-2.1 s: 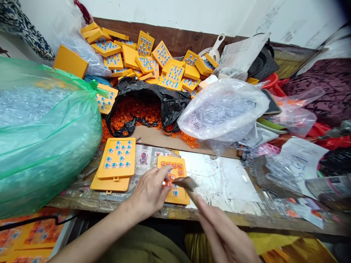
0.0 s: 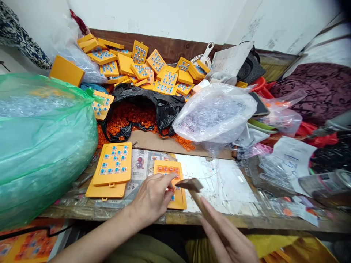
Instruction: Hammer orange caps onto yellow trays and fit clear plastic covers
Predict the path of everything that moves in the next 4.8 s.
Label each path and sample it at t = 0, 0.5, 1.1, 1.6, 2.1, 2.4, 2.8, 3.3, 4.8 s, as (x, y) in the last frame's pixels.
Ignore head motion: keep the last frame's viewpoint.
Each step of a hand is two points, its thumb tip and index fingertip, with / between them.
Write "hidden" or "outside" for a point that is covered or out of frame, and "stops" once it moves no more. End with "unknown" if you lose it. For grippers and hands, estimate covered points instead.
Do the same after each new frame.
wooden-handled hammer: (205, 210) (212, 189) (211, 188) (196, 218) (183, 213) (214, 198) (209, 198) (184, 195) (204, 185)
left hand: (170, 191)/(177, 176) (185, 149)/(190, 149) (178, 147)/(177, 146) (157, 200)/(161, 188) (157, 199)/(160, 184) (64, 111)/(65, 86) (49, 124)/(52, 127) (162, 201)/(170, 198) (153, 182)/(160, 161)
right hand: (204, 222)/(201, 198) (205, 187)/(214, 175) (203, 188)/(213, 175) (194, 229)/(189, 206) (190, 229)/(182, 204) (205, 209)/(214, 189) (199, 203)/(208, 185) (166, 201)/(180, 177) (196, 189)/(202, 174)

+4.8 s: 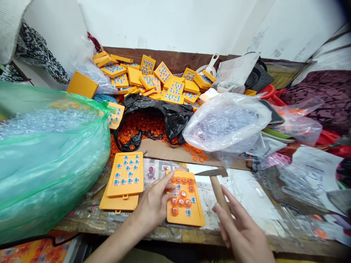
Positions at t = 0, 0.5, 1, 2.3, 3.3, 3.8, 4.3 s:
wooden-handled hammer: (222, 200) (212, 209) (198, 200) (203, 221) (211, 193) (214, 209) (214, 209)
yellow tray with blue studs: (184, 197) (184, 199) (181, 198) (183, 199) (185, 200) (179, 199) (178, 205)
left hand: (166, 195)/(172, 172) (169, 188)/(175, 181) (171, 191)/(176, 193) (176, 195)/(185, 197) (169, 188)/(163, 171) (174, 193)/(161, 175) (172, 202)/(164, 177)
right hand: (215, 205)/(218, 188) (209, 216)/(209, 195) (187, 193)/(189, 178) (207, 236)/(201, 209) (203, 185)/(196, 172) (222, 174)/(216, 171) (178, 194)/(175, 196)

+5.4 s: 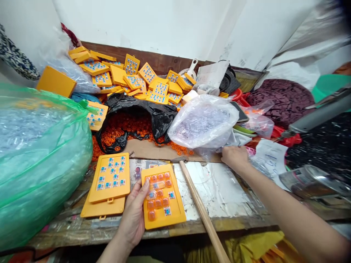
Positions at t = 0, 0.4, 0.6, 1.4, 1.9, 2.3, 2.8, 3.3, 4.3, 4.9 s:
yellow tray with blue studs: (162, 196) (162, 191) (159, 192) (159, 190) (164, 194) (162, 194) (162, 192) (161, 192) hidden (220, 185)
yellow tray with blue studs: (111, 177) (111, 177) (111, 177) (111, 177) (111, 177) (111, 177) (111, 177) (111, 177) (112, 176) (150, 195)
plain yellow tray: (104, 199) (104, 199) (104, 199) (104, 199) (104, 199) (104, 199) (104, 199) hidden hidden (95, 189)
clear plastic cover strip: (160, 186) (159, 181) (158, 183) (157, 185) (162, 185) (159, 184) (157, 184) (159, 188) hidden (217, 177)
clear plastic cover strip: hidden hidden (164, 207) (163, 209) (170, 211) (168, 209) (168, 209) hidden hidden (225, 196)
left hand: (152, 181)/(150, 176) (163, 197)/(152, 173) (160, 194)/(152, 173) (167, 205)/(148, 176) (170, 206)/(154, 175) (166, 205)/(150, 173) (166, 205)/(149, 173) (163, 203)/(148, 173) (132, 190)/(112, 164) (129, 218)/(156, 179)

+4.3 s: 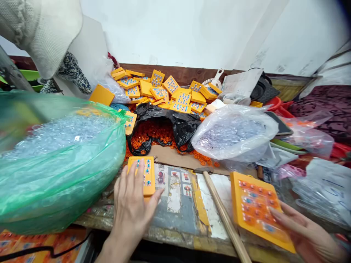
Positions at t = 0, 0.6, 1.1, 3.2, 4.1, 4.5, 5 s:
wooden-handled hammer: (220, 207) (220, 207) (220, 207) (228, 204) (221, 200) (220, 202) (222, 201)
yellow tray with blue studs: (141, 175) (176, 199) (187, 199) stops
left hand: (159, 191)/(143, 164) (157, 216)/(184, 184) (149, 151)/(147, 151) (198, 161)/(202, 163) (179, 183)/(183, 168) (178, 159)/(180, 155) (179, 158)/(181, 154)

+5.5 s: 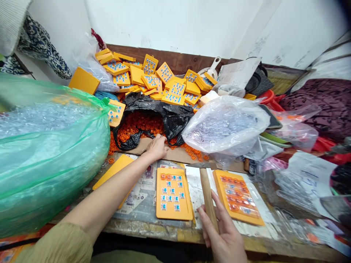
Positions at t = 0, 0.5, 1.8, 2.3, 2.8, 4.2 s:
wooden-handled hammer: (207, 196) (206, 197) hidden (216, 197) (216, 195) (213, 210)
left hand: (168, 148)/(167, 142) (166, 155)/(171, 148) (174, 157)/(175, 161) (180, 179)/(182, 166) (171, 150)/(172, 149) (180, 185)/(187, 168)

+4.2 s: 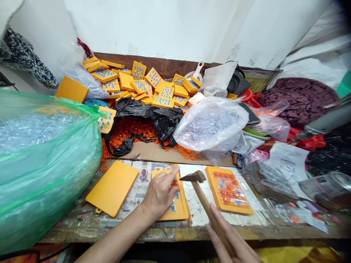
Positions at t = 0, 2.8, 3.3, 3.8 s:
wooden-handled hammer: (206, 205) (206, 195) (200, 216) hidden
left hand: (174, 185)/(180, 168) (168, 151)/(166, 150) (165, 197)/(170, 183) (164, 203)/(169, 185)
right hand: (210, 231)/(208, 205) (203, 208)/(206, 190) (206, 243)/(202, 216) unknown

